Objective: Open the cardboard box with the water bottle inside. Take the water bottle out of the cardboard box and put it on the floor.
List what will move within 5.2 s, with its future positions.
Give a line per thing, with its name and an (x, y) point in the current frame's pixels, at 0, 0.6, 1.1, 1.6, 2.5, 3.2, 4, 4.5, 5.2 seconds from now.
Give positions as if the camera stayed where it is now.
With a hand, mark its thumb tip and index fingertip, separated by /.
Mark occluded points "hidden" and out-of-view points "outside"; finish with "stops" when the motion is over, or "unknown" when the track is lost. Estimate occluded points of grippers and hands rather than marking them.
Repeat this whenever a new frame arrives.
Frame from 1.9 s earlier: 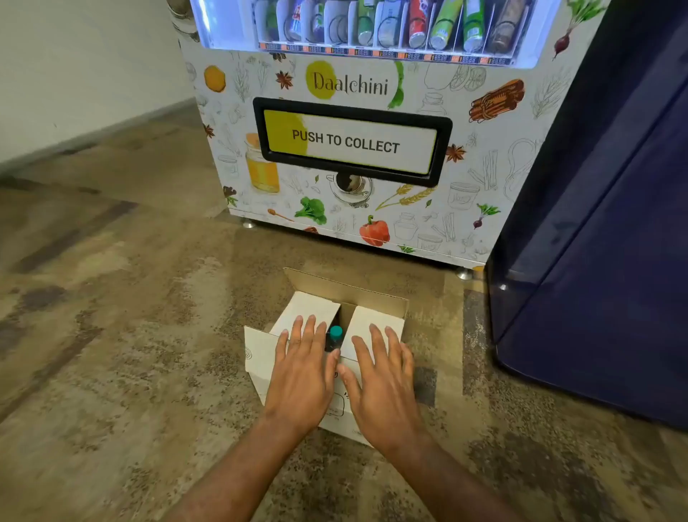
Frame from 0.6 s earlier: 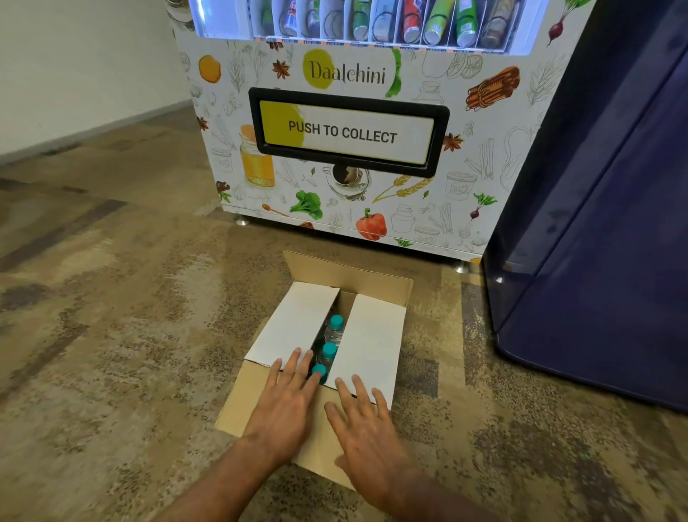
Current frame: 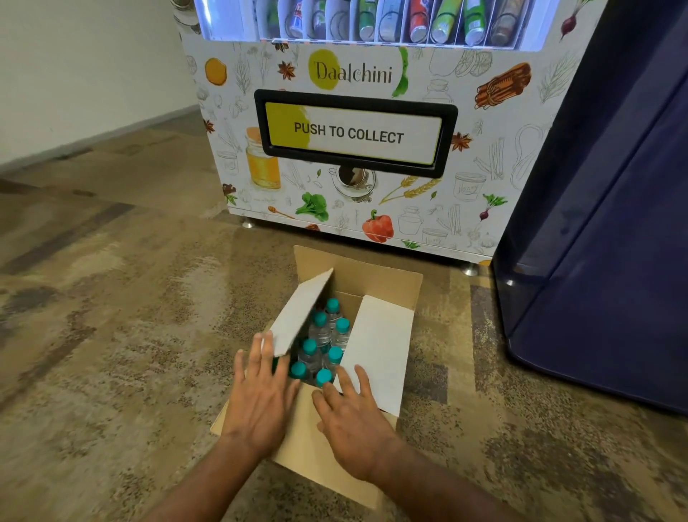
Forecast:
water bottle with teal cap: hidden (391, 353) (391, 353) (391, 353) (391, 353) (391, 353) (390, 353) (398, 338) (482, 331)
left hand: (293, 380)/(279, 361) (250, 354)/(222, 332) (284, 358)/(250, 340) (294, 359)/(259, 331) (291, 357)/(257, 329) (292, 359)/(259, 332) (341, 365)/(318, 334) (344, 365)/(326, 332) (345, 365)/(327, 332)
right hand: (319, 416)/(314, 383) (418, 364)/(417, 357) (402, 395)/(422, 367) (384, 366)/(415, 341) (373, 326)/(401, 300) (380, 338)/(399, 308) (385, 346)/(396, 332) (394, 325)/(403, 318) (484, 305)/(498, 308)

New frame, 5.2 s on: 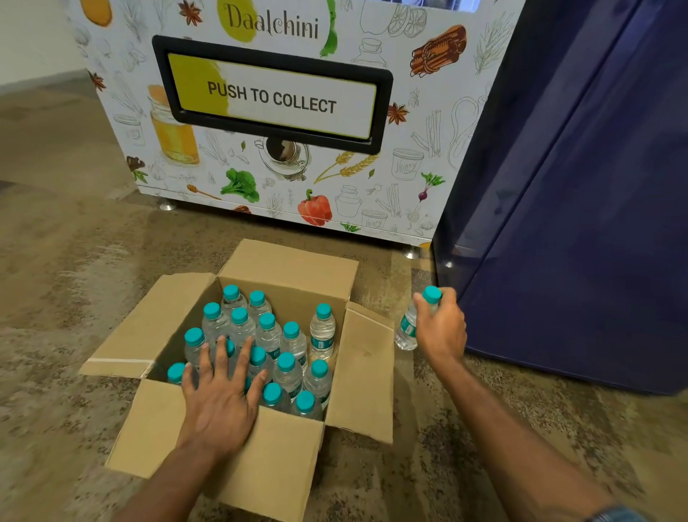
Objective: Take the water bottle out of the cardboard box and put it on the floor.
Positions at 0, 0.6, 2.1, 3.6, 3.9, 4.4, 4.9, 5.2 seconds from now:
water bottle with teal cap: (417, 320) (408, 351) stops
water bottle with teal cap: (317, 382) (317, 382) (314, 376) (409, 381) stops
left hand: (259, 372)/(245, 332) (260, 371)/(244, 332) (260, 370)/(246, 332) (262, 368)/(247, 333) (263, 371)/(247, 333) (265, 377)/(249, 335) (275, 392)/(255, 352) (286, 393)/(265, 376)
right hand: (419, 292)/(433, 294) (402, 334)/(417, 331) (318, 385)/(314, 348) (408, 357)/(425, 358) (398, 368)/(412, 363) (352, 357)/(362, 336) (287, 402)/(302, 385) (290, 404)/(309, 383)

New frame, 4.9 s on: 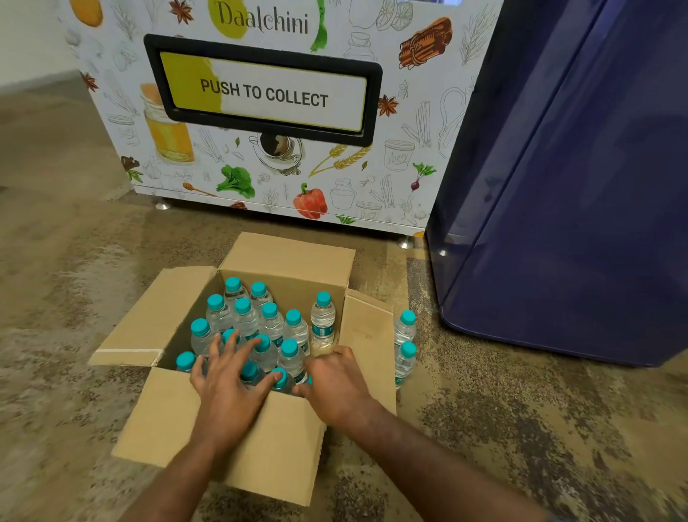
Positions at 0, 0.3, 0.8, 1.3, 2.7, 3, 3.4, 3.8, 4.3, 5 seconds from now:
water bottle with teal cap: (312, 384) (312, 385) (315, 384) (329, 358) (406, 398) (403, 400) (401, 400) (401, 399) (404, 401) (399, 395)
water bottle with teal cap: (279, 382) (279, 381) (279, 381) (295, 359) (374, 388) (374, 393) (376, 392) (379, 390) (381, 390) (372, 383)
left hand: (281, 374)/(260, 338) (291, 376)/(270, 361) (290, 369)/(272, 364) (306, 340)/(289, 336) (383, 373)/(368, 362) (379, 375)/(365, 363) (381, 375)/(369, 372) (389, 377)/(376, 355) (389, 377)/(376, 348) (271, 351)/(255, 323)
right hand: (293, 383)/(306, 367) (296, 385)/(313, 365) (305, 389)/(316, 366) (325, 346)/(334, 334) (401, 380)/(410, 362) (397, 388)/(406, 375) (395, 388)/(404, 371) (395, 390)/(407, 365) (402, 368)/(416, 350) (297, 352)/(302, 323)

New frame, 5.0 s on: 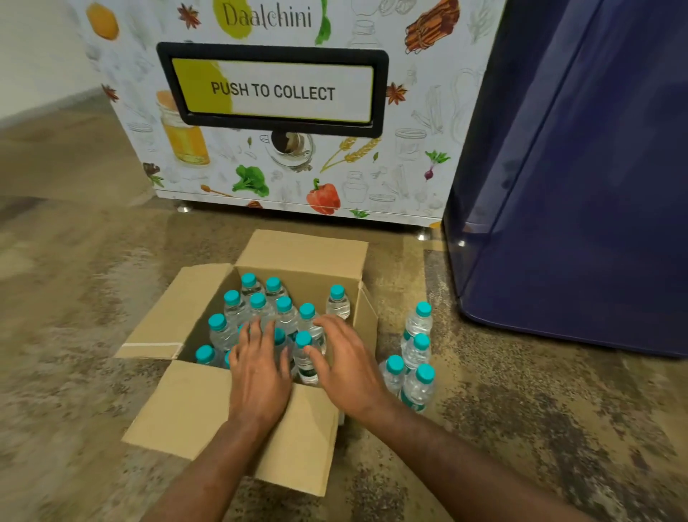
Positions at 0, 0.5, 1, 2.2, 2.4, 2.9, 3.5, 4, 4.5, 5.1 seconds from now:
water bottle with teal cap: (306, 358) (301, 353) (313, 339) (384, 336) (381, 339) (381, 344) (385, 339) stops
water bottle with teal cap: (310, 324) (310, 324) (310, 324) (310, 324) (310, 324) (310, 324) (306, 326) (311, 333) (392, 258) (390, 298)
right hand: (308, 343)/(313, 315) (292, 353)/(294, 319) (308, 322)/(317, 303) (380, 321)/(386, 312) (377, 325)/(385, 315) (373, 326)/(383, 309) (307, 328)/(295, 300) (313, 317)/(303, 299) (396, 233)/(401, 215) (390, 281)/(390, 269)

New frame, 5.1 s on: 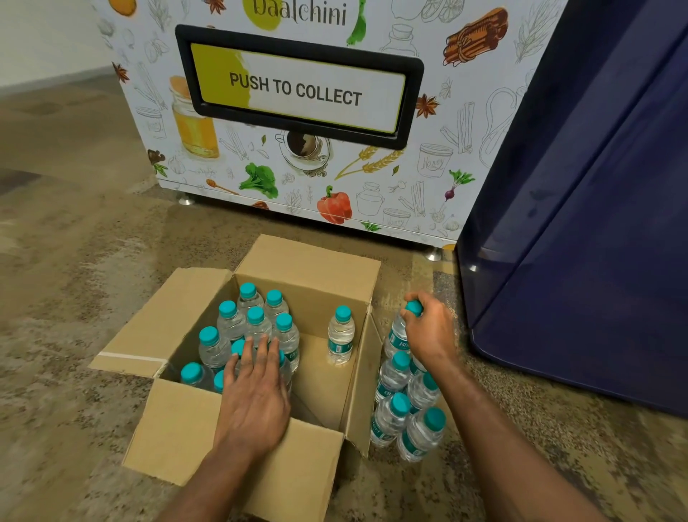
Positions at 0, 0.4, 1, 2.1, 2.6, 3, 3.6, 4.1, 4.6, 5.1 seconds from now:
water bottle with teal cap: (402, 328) (394, 339) (391, 342) (396, 341) stops
water bottle with teal cap: (284, 368) (284, 368) (284, 368) (284, 368) (273, 374) (277, 377) (338, 382) (474, 498) (449, 510) (434, 507)
water bottle with teal cap: hidden hidden hidden (257, 394) (256, 394) (256, 391) (296, 389) (413, 467) (409, 503) (401, 499)
left hand: (285, 375)/(272, 335) (283, 378)/(273, 332) (284, 376)/(273, 335) (269, 386)/(244, 347) (267, 383)/(253, 360) (263, 383)/(240, 363) (317, 386)/(296, 353) (423, 462)/(406, 413) (425, 502)/(404, 454) (414, 498)/(402, 455)
right hand: (404, 310)/(404, 296) (397, 326)/(398, 312) (395, 334)/(395, 312) (269, 377)/(277, 338) (266, 377)/(271, 344) (267, 371)/(272, 347) (332, 368)/(335, 348) (458, 478)/(463, 450) (438, 487)/(444, 466) (414, 505)/(435, 461)

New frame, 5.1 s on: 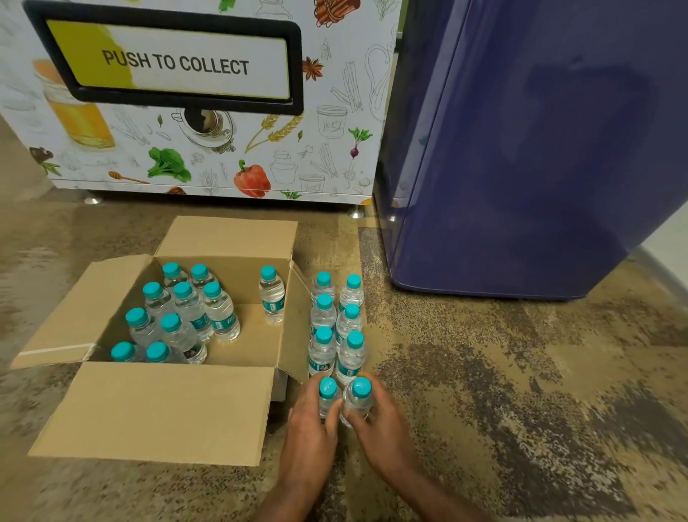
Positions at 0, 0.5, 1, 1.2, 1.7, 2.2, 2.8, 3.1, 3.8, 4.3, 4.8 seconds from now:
water bottle with teal cap: (183, 338) (183, 338) (183, 338) (183, 338) (183, 338) (183, 338) (184, 338) (190, 337) (268, 284) (366, 387) (362, 428)
water bottle with teal cap: (161, 355) (161, 355) (161, 355) (161, 355) (161, 355) (161, 355) (159, 355) (161, 352) (213, 309) (319, 429) (320, 439)
left hand: (341, 400)/(329, 371) (341, 399)/(316, 359) (268, 331)/(258, 300) (199, 330)/(177, 297) (165, 347)/(143, 332) (159, 348)/(136, 343) (157, 349)/(137, 343) (161, 350)/(143, 345) (225, 301)/(214, 279) (334, 404)/(334, 383) (333, 427)/(327, 408)
right hand: (341, 404)/(356, 370) (343, 408)/(364, 367) (286, 364)/(300, 322) (231, 374)/(245, 326) (168, 351)/(177, 312) (169, 338)/(168, 304) (174, 340)/(163, 313) (179, 332)/(178, 311) (254, 277)/(259, 254) (362, 373)/(367, 356) (354, 416)/(362, 396)

